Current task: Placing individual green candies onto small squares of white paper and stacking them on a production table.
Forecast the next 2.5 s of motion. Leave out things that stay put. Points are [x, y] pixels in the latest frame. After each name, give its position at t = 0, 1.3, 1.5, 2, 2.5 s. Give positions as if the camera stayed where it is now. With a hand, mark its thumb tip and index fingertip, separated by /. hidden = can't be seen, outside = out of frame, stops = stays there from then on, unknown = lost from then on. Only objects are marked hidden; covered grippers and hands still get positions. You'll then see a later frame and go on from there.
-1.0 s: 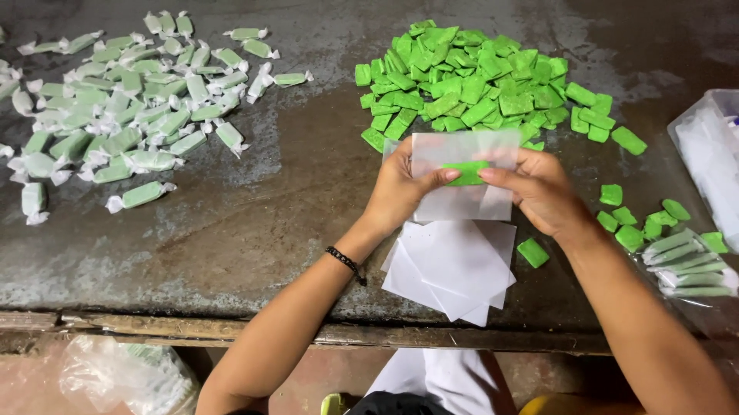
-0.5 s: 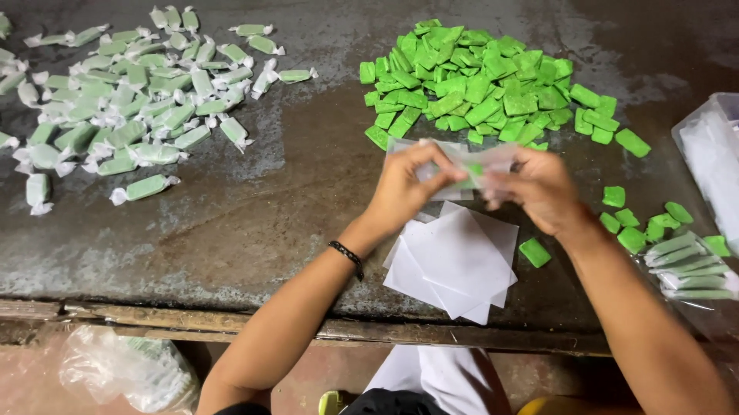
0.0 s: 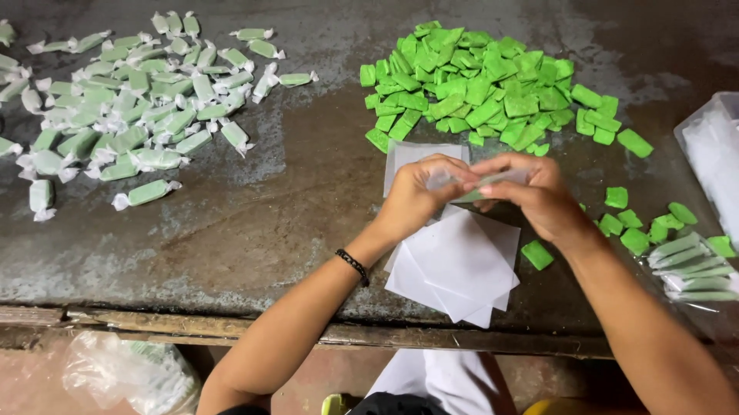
green candy: hidden [530, 136] [527, 140] [532, 154] [532, 155]
left hand: [478, 187]/[473, 170] [394, 120]/[375, 98] [401, 174]/[380, 161] [385, 165]/[377, 169] [390, 160]/[373, 167]
right hand: [480, 187]/[484, 153] [550, 138]/[543, 129] [552, 163]/[527, 160] [549, 182]/[538, 190] [544, 165]/[550, 151]

